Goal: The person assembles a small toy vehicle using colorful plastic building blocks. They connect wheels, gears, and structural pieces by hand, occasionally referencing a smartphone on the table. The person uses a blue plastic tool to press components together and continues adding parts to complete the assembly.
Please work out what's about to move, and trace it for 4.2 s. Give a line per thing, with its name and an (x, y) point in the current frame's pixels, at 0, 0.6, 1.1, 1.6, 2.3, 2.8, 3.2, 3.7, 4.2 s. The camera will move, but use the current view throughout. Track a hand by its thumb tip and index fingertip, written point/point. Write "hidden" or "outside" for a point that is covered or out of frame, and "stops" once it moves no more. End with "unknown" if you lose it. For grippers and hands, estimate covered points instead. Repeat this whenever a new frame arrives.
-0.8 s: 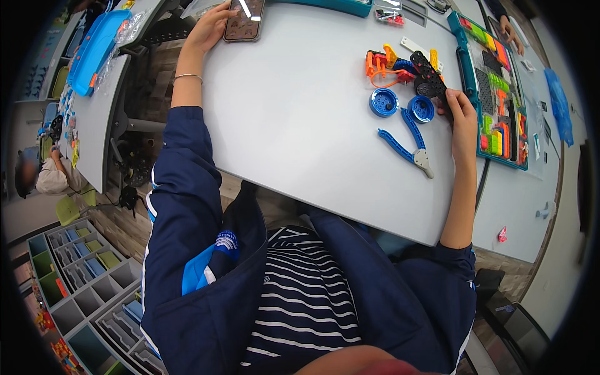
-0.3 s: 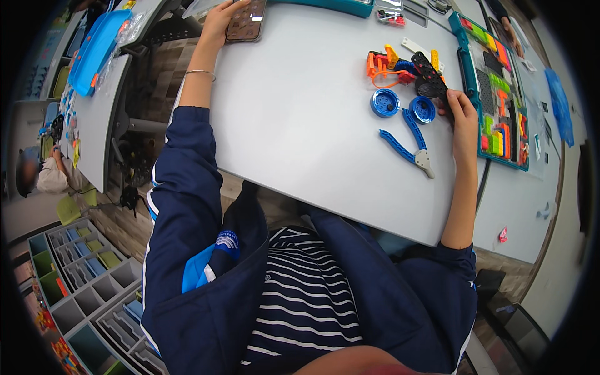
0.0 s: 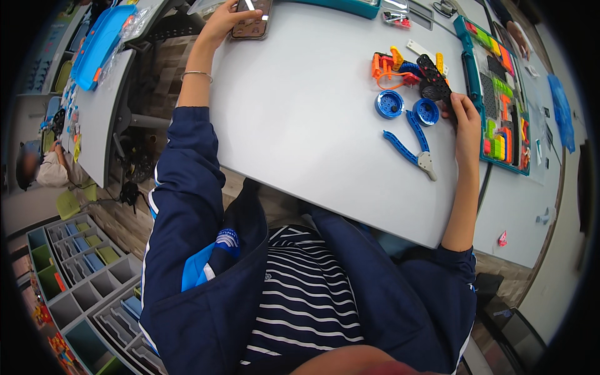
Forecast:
left hand: (260, 9)/(258, 2) (244, 9)/(250, 3) (239, 11)/(244, 6) (243, 12)/(248, 3) (247, 4)/(250, 4) (239, 7)/(245, 11) (254, 14)/outside (253, 14)/outside (258, 17)/outside

